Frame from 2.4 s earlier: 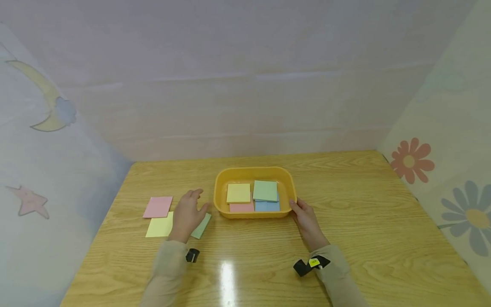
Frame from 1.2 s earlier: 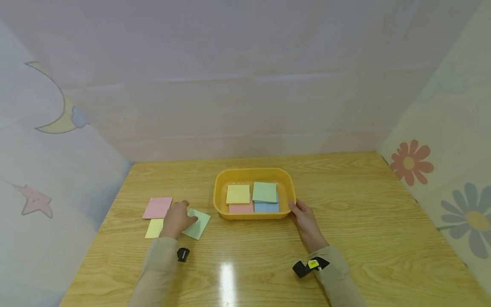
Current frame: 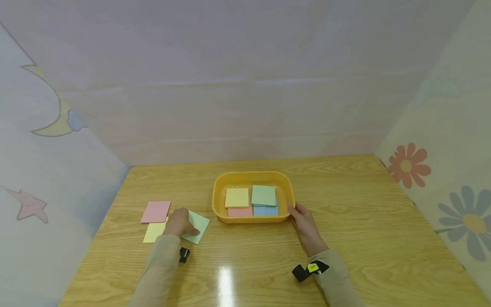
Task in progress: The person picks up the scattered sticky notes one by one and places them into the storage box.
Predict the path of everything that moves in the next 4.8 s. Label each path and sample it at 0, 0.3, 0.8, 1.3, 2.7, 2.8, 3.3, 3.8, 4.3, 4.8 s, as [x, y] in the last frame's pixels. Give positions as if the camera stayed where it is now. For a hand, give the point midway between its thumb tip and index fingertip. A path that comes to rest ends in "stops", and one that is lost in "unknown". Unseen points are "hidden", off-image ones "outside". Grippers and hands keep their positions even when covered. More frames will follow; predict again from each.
green sticky note pad: [194, 227] [195, 226] [194, 224] [194, 224] [195, 217] [195, 216] [195, 212] [197, 206] [205, 200] [214, 197]
left hand: [197, 228] [197, 227] [193, 222] [193, 219] [197, 213] [197, 212] [196, 208] [198, 201] [207, 197] [217, 194]

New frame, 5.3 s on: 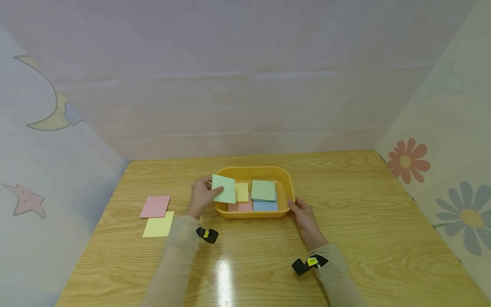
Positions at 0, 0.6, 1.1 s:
green sticky note pad: [223, 188] [234, 188] hidden
left hand: [225, 185] [236, 185] unknown

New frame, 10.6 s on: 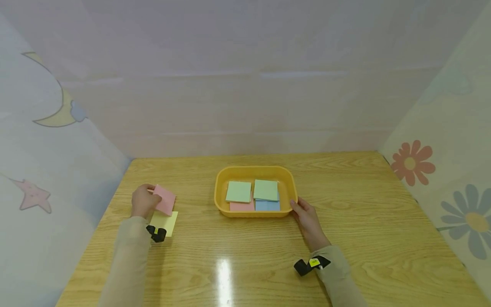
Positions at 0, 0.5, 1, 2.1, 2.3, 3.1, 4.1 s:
pink sticky note pad: [163, 200] [165, 198] [166, 195] [173, 196] [177, 195] [197, 188] hidden
left hand: [160, 194] [163, 193] [164, 190] [171, 192] [175, 190] [195, 182] unknown

